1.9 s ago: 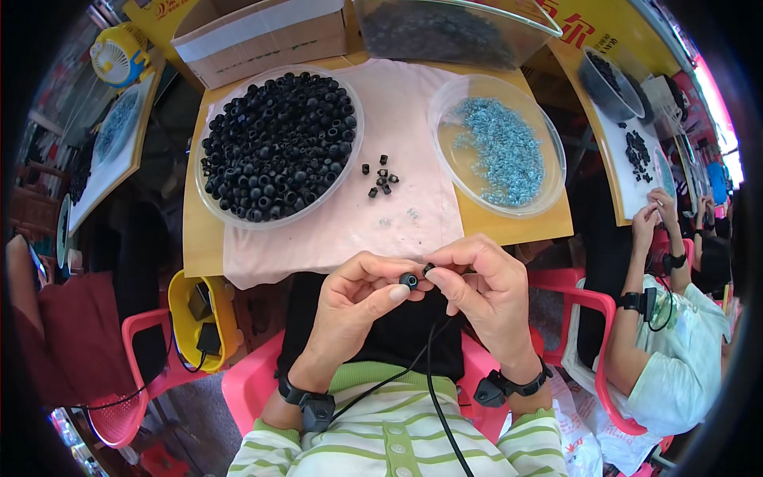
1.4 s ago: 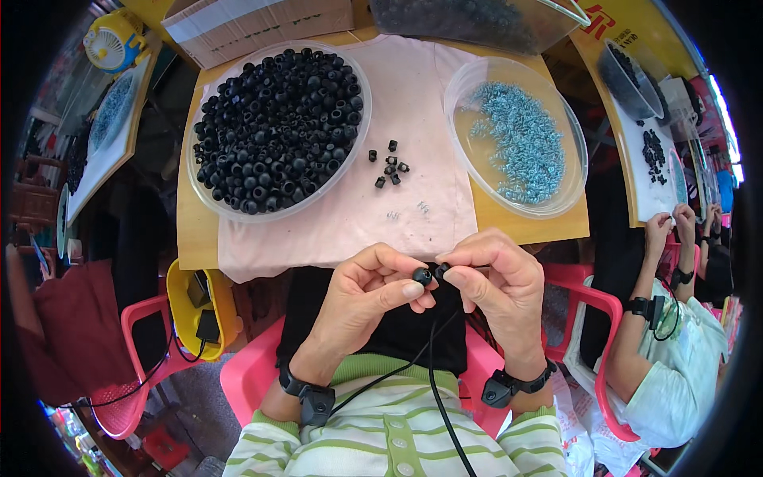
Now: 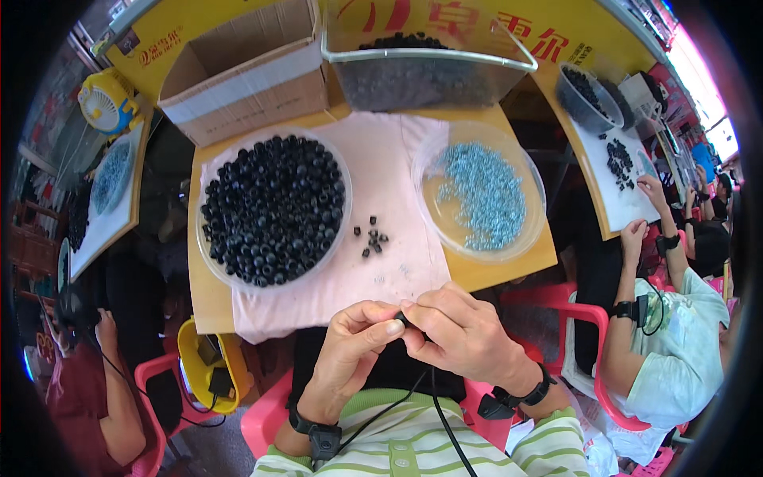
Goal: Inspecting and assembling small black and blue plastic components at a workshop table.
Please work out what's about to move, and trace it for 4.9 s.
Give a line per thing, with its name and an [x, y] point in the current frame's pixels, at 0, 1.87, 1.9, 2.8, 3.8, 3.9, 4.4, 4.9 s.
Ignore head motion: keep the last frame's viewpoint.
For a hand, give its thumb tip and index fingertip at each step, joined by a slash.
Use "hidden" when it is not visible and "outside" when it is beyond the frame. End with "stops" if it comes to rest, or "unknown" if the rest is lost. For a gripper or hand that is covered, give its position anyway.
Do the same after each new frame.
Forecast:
round black plastic bead shell: hidden hidden hidden hidden [285, 251] [283, 248] [365, 294] [349, 297]
left hand: [393, 329]/[391, 316] [365, 263]/[363, 245] [366, 262]/[364, 244] [300, 250]/[299, 232] [277, 260]/[280, 244] [276, 257]/[279, 241] [359, 304]/[359, 285] [350, 306]/[345, 292]
right hand: [412, 325]/[412, 310] [600, 288]/[616, 255] [633, 278]/[648, 238] [549, 253]/[540, 229] [388, 283]/[388, 280] [387, 282]/[386, 279] [381, 304]/[382, 286] [411, 304]/[417, 294]

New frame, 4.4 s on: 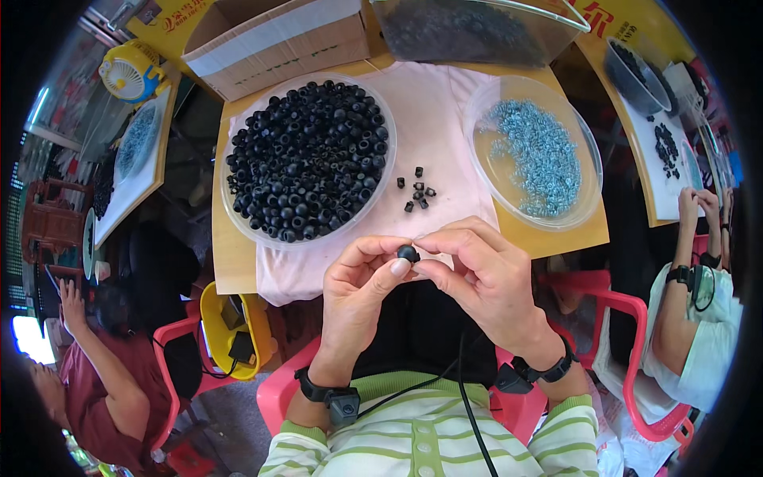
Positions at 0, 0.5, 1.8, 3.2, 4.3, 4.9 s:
round black plastic bead shell: [408, 254] [389, 257] [436, 281] [437, 272] [460, 281] [455, 303]
small black plastic insert: hidden [454, 258] [462, 225] [453, 270] [465, 276] [466, 301]
left hand: [400, 265]/[401, 243] [389, 268]/[384, 252] [426, 290]/[428, 270] [429, 283]/[430, 263] [450, 294]/[448, 283] [446, 314]/[444, 302]
right hand: [425, 267]/[428, 245] [458, 271]/[466, 259] [455, 285]/[454, 274] [463, 277]/[460, 261] [469, 297]/[469, 266] [473, 301]/[472, 287]

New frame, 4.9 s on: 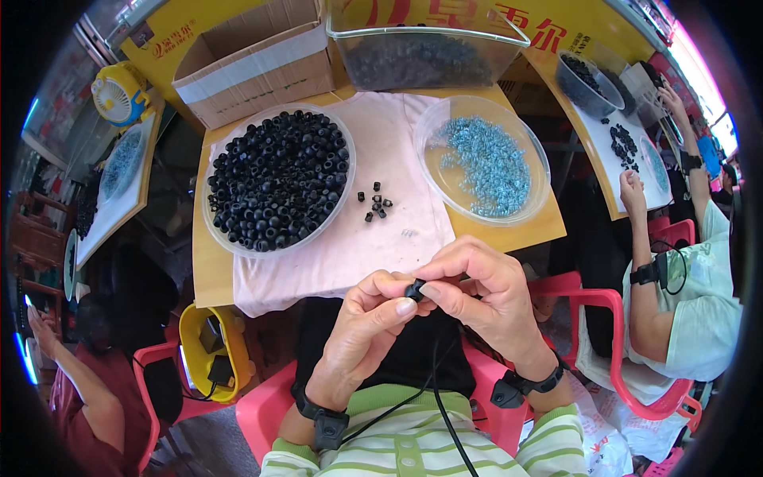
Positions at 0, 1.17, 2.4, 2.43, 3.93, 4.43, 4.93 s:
round black plastic bead shell: [412, 292] [412, 214] hidden hidden hidden hidden hidden
left hand: [406, 304]/[403, 294] [400, 227]/[405, 215] [274, 256]/[252, 210] [275, 256]/[253, 209] [230, 166]/[238, 139] [252, 164]/[274, 137] [268, 179]/[287, 145]
right hand: [428, 289]/[425, 275] [427, 220]/[430, 196] [397, 264]/[387, 231] [375, 263]/[367, 231] [338, 151]/[332, 127] [323, 163]/[312, 136] [315, 174]/[304, 151]

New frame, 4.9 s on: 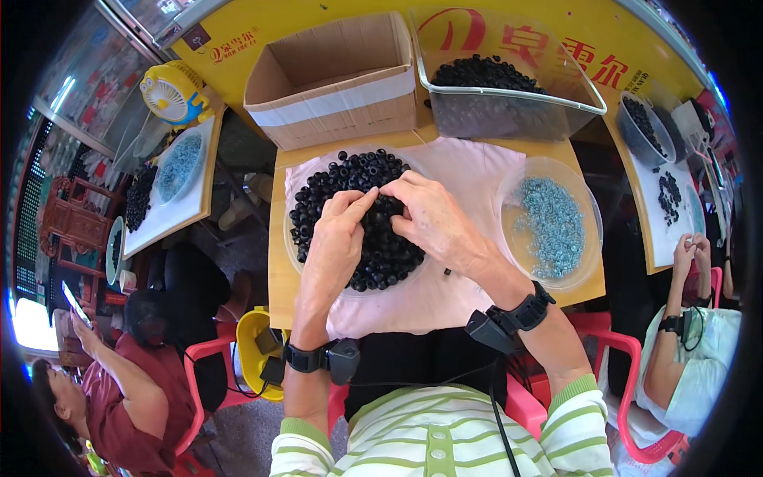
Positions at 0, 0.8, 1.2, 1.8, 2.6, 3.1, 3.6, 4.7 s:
round black plastic bead shell: hidden hidden [458, 303] [451, 312] [460, 313] [480, 328] [484, 331] [466, 322]
small metal spring: hidden hidden hidden hidden [485, 290] [497, 327] [492, 330] hidden
left hand: [354, 222]/[375, 191] [356, 248]/[362, 228] [429, 305]/[450, 300] [452, 323]/[447, 308] [457, 322]/[461, 303] [477, 338]/[479, 319] [479, 341]/[484, 322] [460, 326]/[469, 315]
right hand: [400, 222]/[391, 198] [405, 226]/[397, 203] [457, 323]/[449, 291] [592, 245]/[596, 219] [489, 296]/[491, 290] [500, 336]/[506, 323] [497, 338]/[497, 325] [475, 253]/[472, 246]

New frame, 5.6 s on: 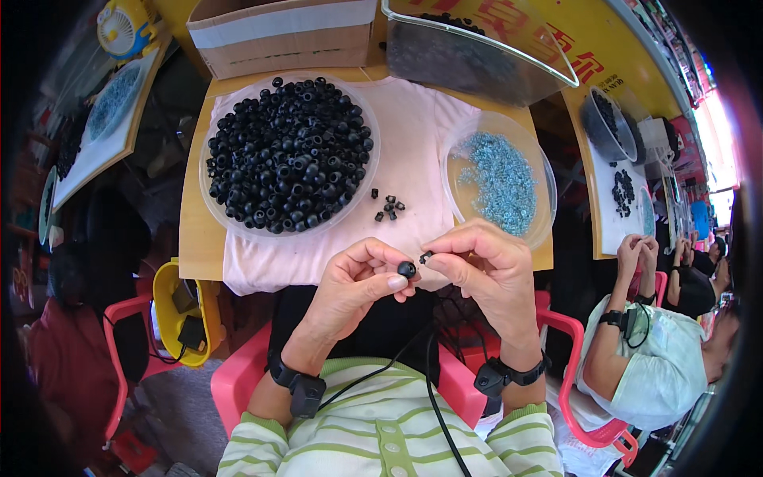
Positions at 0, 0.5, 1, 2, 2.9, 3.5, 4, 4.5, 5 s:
round black plastic bead shell: [407, 270] [420, 280] [427, 281] [500, 51] hidden hidden hidden hidden hidden
small black plastic insert: [426, 256] [432, 278] [437, 276] hidden hidden hidden hidden hidden hidden
round black plastic bead shell: hidden hidden hidden hidden [305, 188] [404, 252] [420, 254] [414, 261] [426, 269]
small metal spring: hidden hidden hidden hidden hidden hidden [435, 252] [442, 259] [443, 267]
round black plastic bead shell: hidden hidden [487, 303] hidden hidden hidden hidden [492, 278] [490, 283]
left hand: [397, 278]/[400, 262] [412, 290]/[413, 275] [417, 287]/[414, 282] [310, 196]/[306, 172] [302, 202]/[297, 179] [400, 266]/[398, 246] [417, 265]/[421, 241] [411, 273]/[412, 245] [419, 283]/[425, 257]
right hand: [432, 262]/[434, 250] [436, 284]/[437, 270] [442, 289]/[444, 268] [500, 68]/[507, 64] [474, 190]/[479, 185] [481, 198]/[489, 195] [445, 260]/[455, 252] [448, 265]/[457, 254] [449, 270]/[456, 262]

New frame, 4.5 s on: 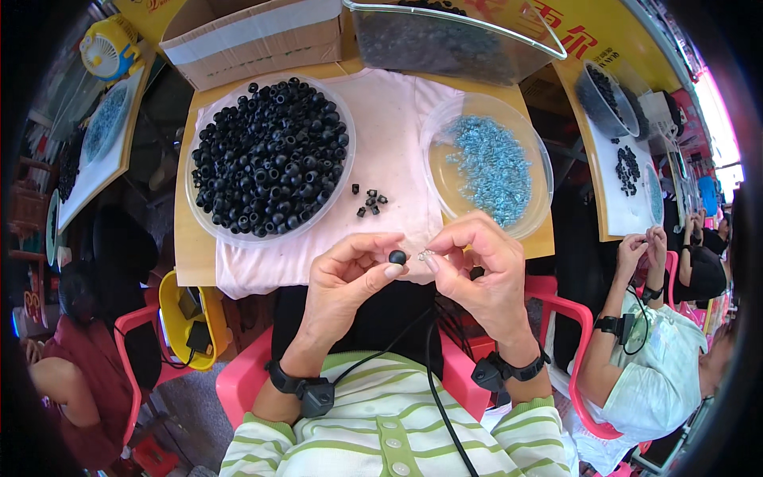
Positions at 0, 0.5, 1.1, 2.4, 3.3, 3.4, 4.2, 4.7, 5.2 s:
round black plastic bead shell: [397, 258] [410, 266] [414, 274] [389, 262] [409, 278] [409, 279] [425, 282] [498, 6] hidden
small metal spring: [423, 255] [425, 263] [423, 271] hidden hidden hidden hidden hidden hidden
small black plastic insert: [383, 199] [383, 199] [383, 199] hidden [419, 272] [419, 273] hidden hidden hidden
round black plastic bead shell: [477, 273] [475, 279] [477, 285] hidden [469, 293] [472, 296] hidden hidden hidden
left hand: [395, 270]/[395, 241] [404, 279]/[408, 253] [409, 286]/[416, 259] [384, 271]/[384, 257] [401, 292]/[402, 269] [404, 292]/[404, 272] [412, 288]/[417, 274] [269, 209]/[260, 190] [259, 191]/[250, 176]
right hand: [430, 261]/[438, 250] [432, 266]/[438, 258] [431, 276]/[435, 264] [397, 214]/[393, 201] [424, 280]/[426, 271] [427, 280]/[430, 273] [431, 285]/[435, 280] [495, 16]/[509, 14] [468, 158]/[470, 149]

